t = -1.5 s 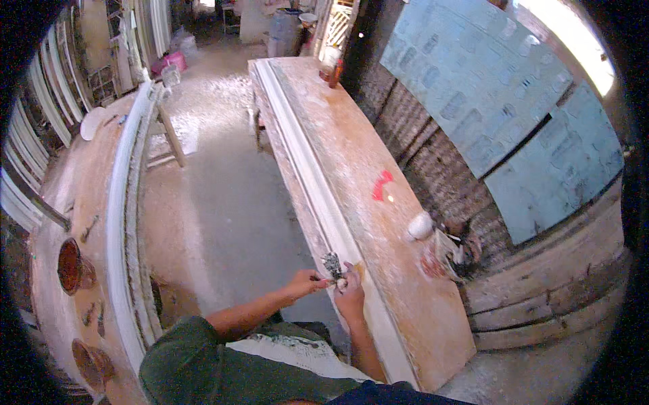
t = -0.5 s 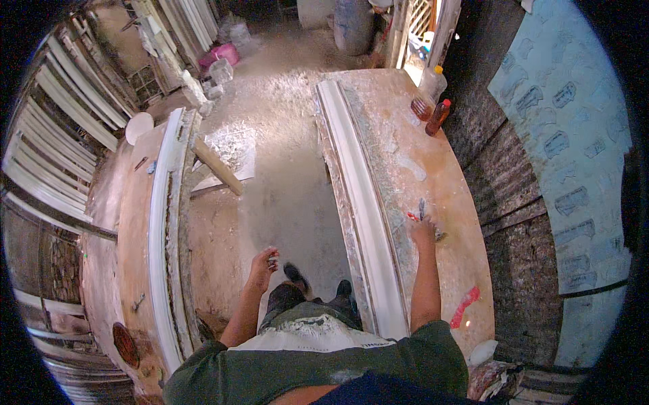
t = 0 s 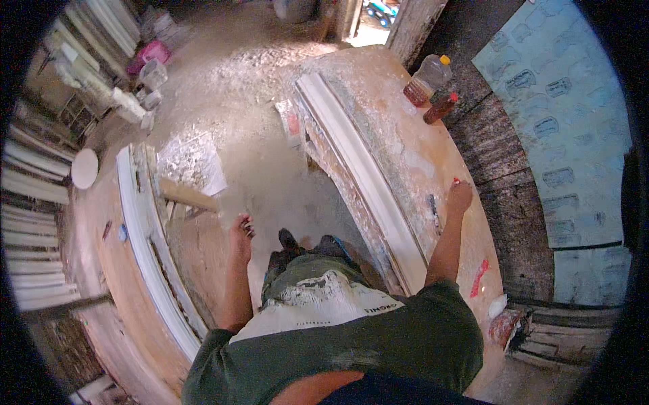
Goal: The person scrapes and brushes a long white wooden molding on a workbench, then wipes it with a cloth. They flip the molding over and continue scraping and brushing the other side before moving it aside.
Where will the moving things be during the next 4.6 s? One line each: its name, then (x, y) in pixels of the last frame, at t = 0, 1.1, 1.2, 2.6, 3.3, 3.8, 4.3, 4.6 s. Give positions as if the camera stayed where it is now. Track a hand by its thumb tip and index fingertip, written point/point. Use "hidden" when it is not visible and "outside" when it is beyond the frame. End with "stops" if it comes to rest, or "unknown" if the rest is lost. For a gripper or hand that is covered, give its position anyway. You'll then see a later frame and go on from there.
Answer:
paintbrush with red-tipped handle: (457, 182) (405, 224) (416, 242) (425, 246) (411, 319) (449, 344) (438, 363) (435, 329)
left hand: (243, 217)/(250, 216) (308, 114)/(317, 102) (309, 111)/(317, 100) (342, 164)/(364, 162) (407, 283)/(422, 277) (402, 291)/(415, 287) (414, 304)/(423, 303) (419, 329)/(430, 326)
right hand: (456, 187)/(460, 186) (402, 224)/(406, 226) (411, 243)/(415, 247) (416, 247)/(417, 244) (411, 326)/(415, 323) (445, 340)/(447, 340) (433, 368)/(438, 362) (437, 343)/(438, 340)

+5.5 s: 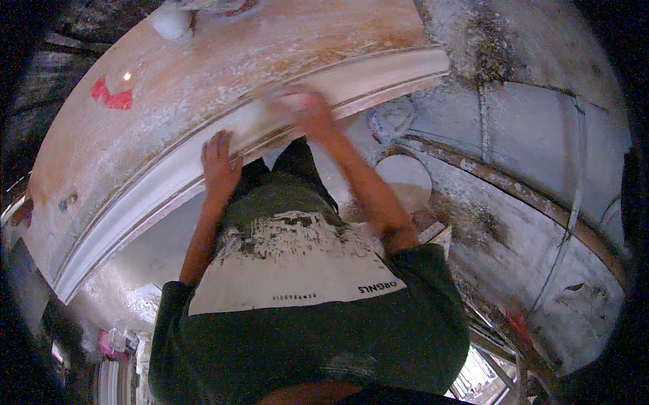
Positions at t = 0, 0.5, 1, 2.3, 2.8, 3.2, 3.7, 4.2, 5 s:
long white molding: (188, 162) (188, 162) (188, 162) (188, 162) (188, 162) (188, 162) (102, 203) (121, 192) (101, 200)
paintbrush with red-tipped handle: (276, 103) (339, 79) (456, 66) (150, 155) (96, 148) stops
left hand: (239, 156)/(231, 133) (251, 141)/(240, 126) (271, 132)/(254, 117) (189, 213)/(181, 203) (130, 261)/(127, 252) (84, 291)/(84, 285) (64, 279)/(63, 275) (68, 274)/(69, 274) (63, 277)/(66, 273)
right hand: (298, 103)/(298, 96) (334, 91)/(328, 86) (444, 79)/(445, 70) (166, 111)/(170, 108) (99, 121)/(101, 117) (75, 255)/(72, 252) (71, 287)/(66, 283) (71, 281)/(62, 276) (68, 286)/(61, 279)

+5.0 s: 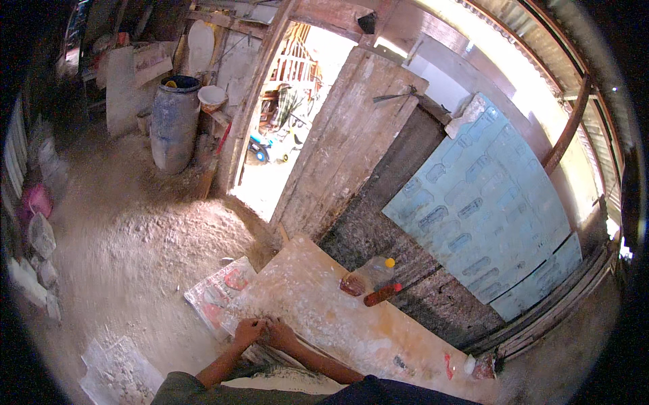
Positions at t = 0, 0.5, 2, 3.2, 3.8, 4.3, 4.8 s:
long white molding: (299, 349) (304, 345) (342, 384) (365, 400) (354, 397) (354, 401) (359, 402)
left hand: (263, 323)/(261, 325) (261, 328)/(260, 328) (254, 331)/(257, 331) (320, 373)/(324, 370) (339, 377)/(334, 373) (335, 374)/(327, 369) (336, 376)/(322, 368)
right hand: (261, 338)/(264, 321) (264, 335)/(266, 320) (302, 344)/(303, 342) (362, 373)/(361, 377) (435, 396)/(435, 397) outside outside

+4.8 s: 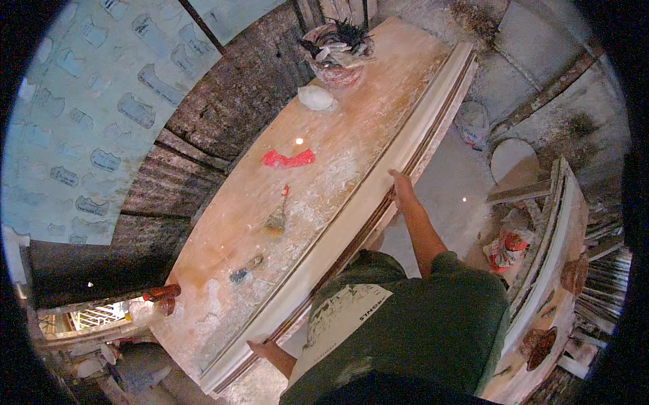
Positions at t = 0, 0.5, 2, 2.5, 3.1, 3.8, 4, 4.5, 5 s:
long white molding: (348, 225) (340, 212) (319, 250) (323, 245) stops
metal scraper: (244, 269) (244, 269) (244, 269) (230, 271) (202, 367) (259, 297) (237, 326) (271, 271) (354, 165)
left hand: (252, 338)/(246, 340) (236, 333)/(240, 332) (256, 307)/(241, 324) (255, 335)/(241, 338) (235, 358)/(226, 357) (234, 357)/(219, 358) (239, 343)/(220, 343) (277, 313)/(256, 319) (302, 276)/(283, 285)
right hand: (387, 171)/(388, 175) (383, 139)/(390, 149) (316, 197)/(318, 193) (246, 264)/(236, 259) (211, 362)/(211, 358) (271, 291)/(274, 287) (253, 319)/(256, 316) (291, 265)/(293, 261) (359, 165)/(360, 161)

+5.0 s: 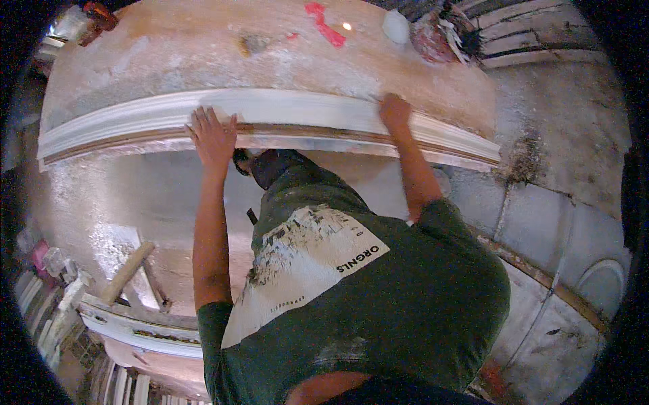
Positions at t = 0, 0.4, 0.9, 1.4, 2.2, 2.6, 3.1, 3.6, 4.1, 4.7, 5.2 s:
metal scraper: (379, 98) (435, 119) (472, 141) (487, 143) (469, 161) (464, 160) (471, 163) (466, 165) (425, 151) (431, 159) (404, 128)
left hand: (234, 118)/(209, 107) (308, 120)/(285, 107) (371, 129)/(353, 117) (408, 140)/(395, 127) (408, 160)/(401, 144) (403, 159)/(398, 145) (388, 154)/(386, 145) (396, 154)/(391, 144) (404, 158)/(395, 146) (395, 163)/(381, 157) (392, 166)/(379, 163)
right hand: (377, 103)/(379, 103) (433, 122)/(435, 120) (472, 148)/(473, 148) (486, 149)/(486, 149) (475, 158)/(475, 156) (470, 156)/(470, 153) (479, 164)/(475, 161) (473, 168)/(470, 165) (439, 155)/(433, 151) (442, 163)/(437, 158) (420, 137)/(413, 135)

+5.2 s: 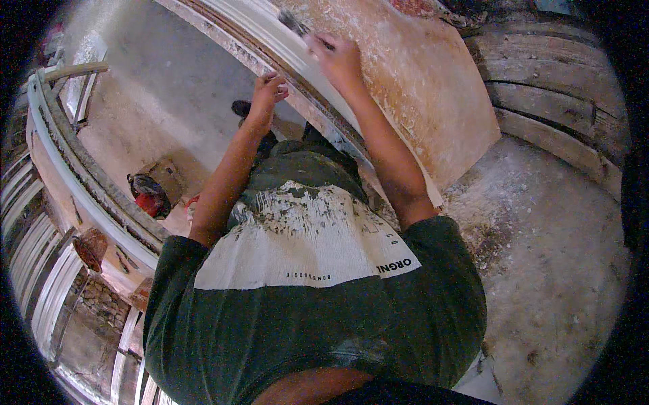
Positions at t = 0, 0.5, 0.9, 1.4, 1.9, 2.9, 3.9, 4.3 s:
metal scraper: (299, 27) (294, 58) outside (265, 18) outside outside outside outside
left hand: (279, 79)/(276, 75) (270, 66)/(278, 66) (243, 50)/(252, 50) (237, 41)/(246, 40) (163, 33)/(172, 33) outside outside outside
right hand: (311, 46)/(313, 48) (303, 64)/(309, 66) outside (274, 22)/(279, 23) outside outside outside outside

